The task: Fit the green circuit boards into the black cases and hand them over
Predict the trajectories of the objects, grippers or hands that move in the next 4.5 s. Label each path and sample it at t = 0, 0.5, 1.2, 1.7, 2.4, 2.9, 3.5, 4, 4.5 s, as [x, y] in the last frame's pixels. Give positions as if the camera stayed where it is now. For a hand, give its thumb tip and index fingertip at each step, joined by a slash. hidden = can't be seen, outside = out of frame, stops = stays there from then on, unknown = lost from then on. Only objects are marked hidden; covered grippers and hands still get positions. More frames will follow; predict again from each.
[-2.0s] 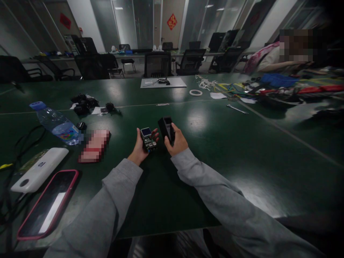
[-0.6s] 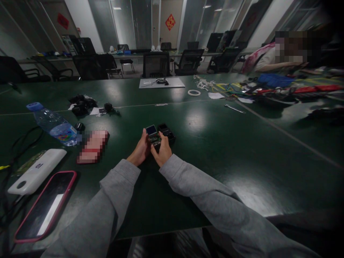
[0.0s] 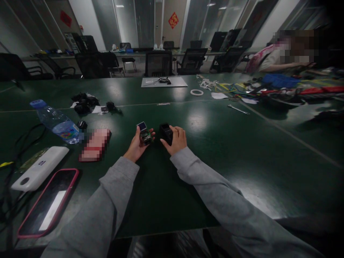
green circuit board with small screen: [144, 133] [147, 134] [149, 134] [149, 135] [146, 134] [146, 134] [147, 134] [149, 133] [157, 130]
black plastic case: [166, 134] [166, 131] [163, 134] [161, 136] [166, 133] [204, 138] [295, 150] stops
left hand: [139, 126]/[148, 127] [142, 127]/[151, 128] [144, 127]/[153, 130] [143, 127]/[153, 129] [139, 126]/[150, 127] [139, 127]/[150, 128] [140, 126]/[150, 128] [141, 126]/[151, 129] [147, 126]/[156, 127]
right hand: [163, 139]/[169, 127] [166, 137]/[170, 126] [162, 138]/[165, 128] [159, 141]/[161, 131] [165, 138]/[172, 127] unknown

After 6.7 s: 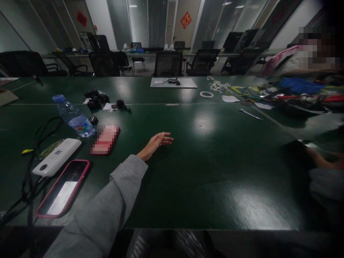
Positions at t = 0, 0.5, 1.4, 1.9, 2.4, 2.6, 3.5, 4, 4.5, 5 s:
green circuit board with small screen: hidden [268, 126] [161, 139] [161, 140] [161, 140] [161, 140] [169, 133] hidden hidden hidden
black plastic case: [278, 136] [264, 128] [160, 138] [160, 139] [160, 139] [161, 139] [170, 134] [166, 136] stops
left hand: [165, 133]/[170, 134] [163, 131]/[169, 133] [163, 132]/[162, 130] [162, 132]/[163, 130] [163, 133]/[164, 130] [163, 133]/[164, 129] [166, 134]/[164, 128] [167, 133]/[168, 131] stops

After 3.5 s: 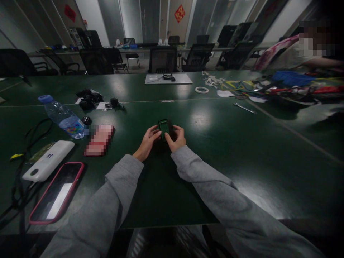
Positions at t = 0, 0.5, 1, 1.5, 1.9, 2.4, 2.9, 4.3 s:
black plastic case: [166, 131] [161, 133] [157, 131] [159, 132] stops
right hand: [165, 134]/[173, 126] [158, 140]/[164, 127] [162, 135]/[167, 128] [162, 136]/[166, 129] [165, 134]/[168, 128] [165, 134]/[167, 129] [164, 136]/[166, 129] [162, 137]/[165, 129]

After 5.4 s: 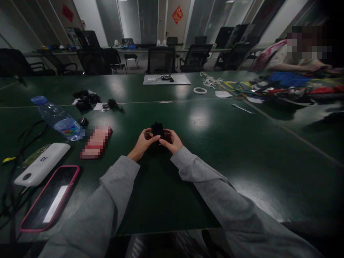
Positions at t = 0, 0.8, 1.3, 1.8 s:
black plastic case: [157, 133] [152, 138] [153, 139] [156, 136]
left hand: [158, 136]/[153, 129] [143, 126]/[160, 130] [144, 127]/[162, 132] [141, 126]/[160, 130]
right hand: [159, 140]/[162, 131] [154, 140]/[156, 134] [149, 147]/[155, 129] [156, 143]/[161, 125]

